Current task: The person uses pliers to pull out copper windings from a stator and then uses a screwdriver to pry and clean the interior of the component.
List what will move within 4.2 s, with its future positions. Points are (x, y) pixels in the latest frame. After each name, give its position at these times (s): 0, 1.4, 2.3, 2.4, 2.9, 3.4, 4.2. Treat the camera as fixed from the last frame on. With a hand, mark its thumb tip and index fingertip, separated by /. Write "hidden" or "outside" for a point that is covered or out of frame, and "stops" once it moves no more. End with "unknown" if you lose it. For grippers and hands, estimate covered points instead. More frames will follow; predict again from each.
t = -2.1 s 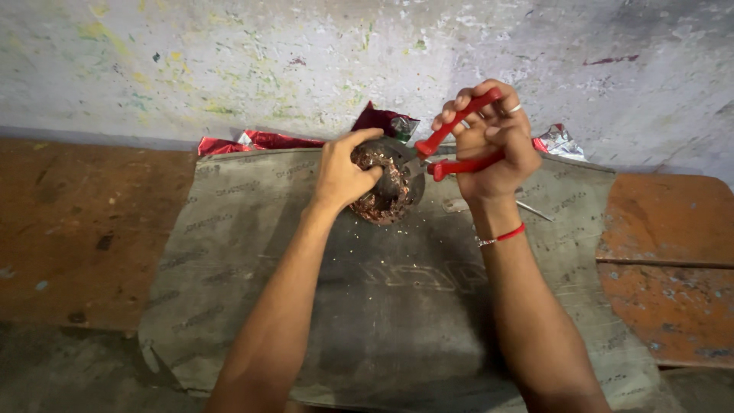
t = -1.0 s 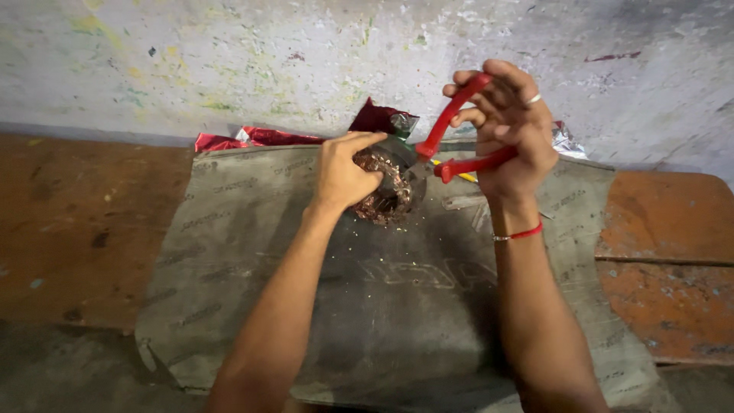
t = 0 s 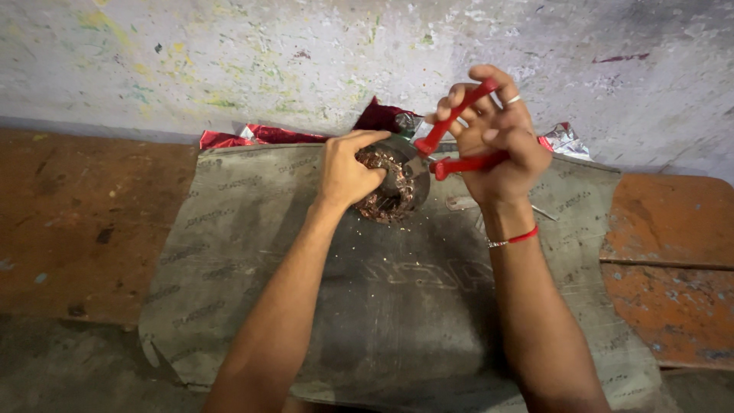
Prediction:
right hand: (496, 138)/(477, 78) (488, 134)/(502, 62) (484, 141)/(485, 62) (484, 141)/(477, 73) (495, 138)/(499, 119) (480, 135)/(491, 68) (483, 139)/(482, 63)

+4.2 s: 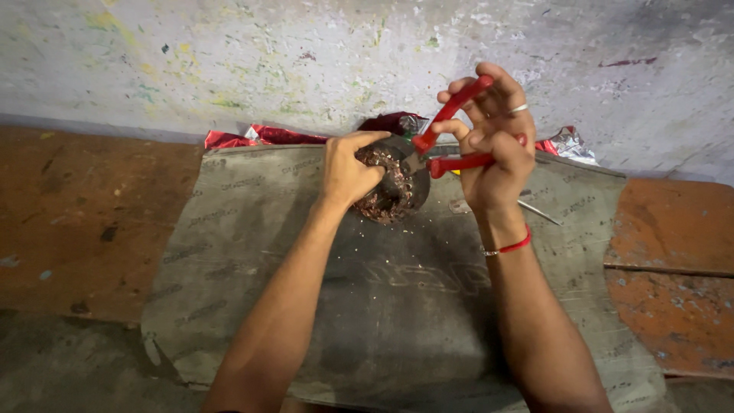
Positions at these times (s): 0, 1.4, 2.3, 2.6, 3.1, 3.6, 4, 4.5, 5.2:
red-handled pliers: (440, 149) (444, 151) (438, 146) (444, 149) (447, 156) (448, 156) (450, 156) (452, 162) (447, 151)
right hand: (485, 141)/(484, 66) (485, 145)/(502, 77) (477, 139)/(478, 63) (484, 144)/(483, 96) (492, 141)/(492, 117) (523, 122)/(488, 108) (522, 108)/(510, 93) (585, 106)/(523, 138) (495, 131)/(494, 90)

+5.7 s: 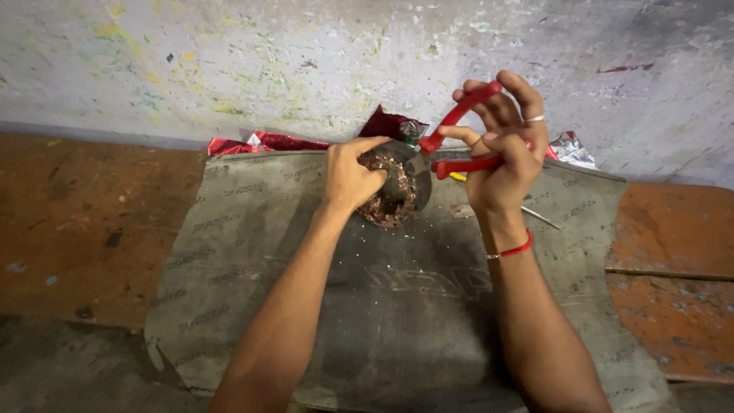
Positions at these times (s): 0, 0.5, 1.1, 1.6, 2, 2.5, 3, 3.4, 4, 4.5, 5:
red-handled pliers: (447, 153) (444, 156) (459, 159) (448, 164) (463, 157) (442, 163) (436, 162) (436, 162) (439, 171) (439, 161) (446, 167)
right hand: (493, 138)/(504, 72) (485, 141)/(473, 71) (520, 127)/(510, 93) (507, 146)/(484, 94) (541, 124)/(531, 72) (495, 144)/(491, 91) (483, 151)/(480, 82) (478, 159)/(460, 101) (483, 159)/(471, 131) (484, 155)/(478, 97) (489, 155)/(495, 134)

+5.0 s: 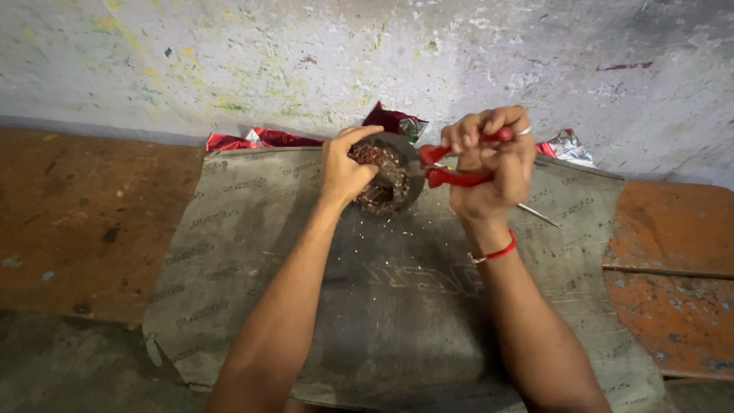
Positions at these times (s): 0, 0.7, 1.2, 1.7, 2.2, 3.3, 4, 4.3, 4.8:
right hand: (488, 153)/(494, 131) (483, 146)/(481, 76) (484, 146)/(492, 78) (478, 149)/(471, 87) (481, 148)/(470, 113) (490, 149)/(489, 123) (491, 148)/(486, 128) (483, 151)/(476, 137) (497, 139)/(496, 91)

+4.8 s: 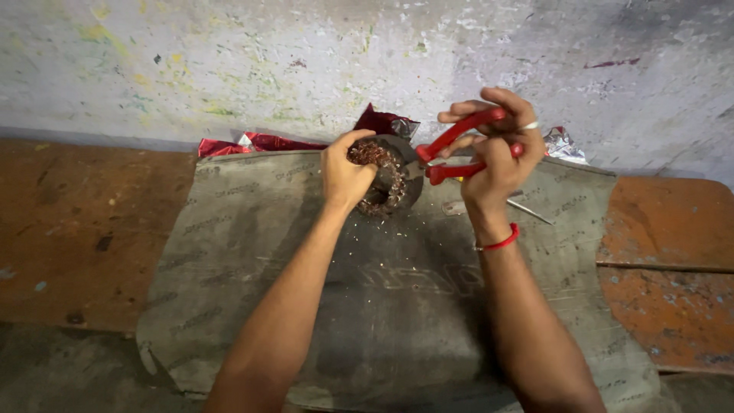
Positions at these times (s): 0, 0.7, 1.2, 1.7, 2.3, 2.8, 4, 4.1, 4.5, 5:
right hand: (489, 140)/(487, 93) (482, 144)/(485, 75) (470, 147)/(476, 62) (456, 160)/(462, 86) (462, 156)/(464, 88) (459, 165)/(469, 102) (488, 142)/(496, 76) (482, 146)/(488, 76) (484, 147)/(483, 78) (485, 149)/(497, 89)

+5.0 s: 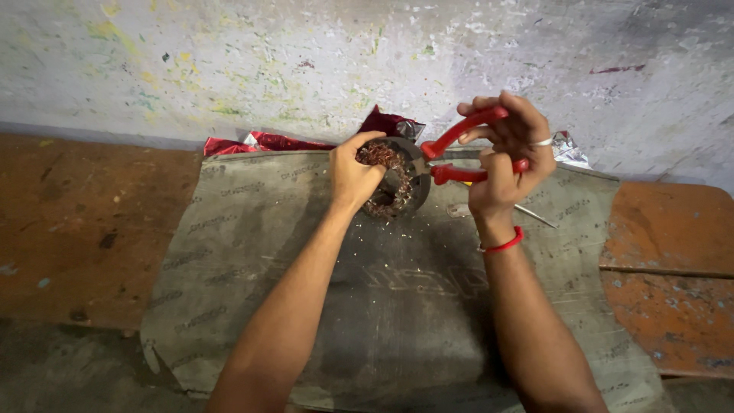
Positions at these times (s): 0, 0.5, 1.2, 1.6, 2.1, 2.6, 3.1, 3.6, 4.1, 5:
right hand: (494, 153)/(508, 93) (480, 158)/(495, 83) (495, 146)/(506, 132) (500, 143)/(509, 93) (491, 154)/(504, 85) (486, 155)/(495, 88) (473, 156)/(477, 87) (480, 157)/(486, 118) (488, 158)/(491, 129) (483, 153)/(492, 77)

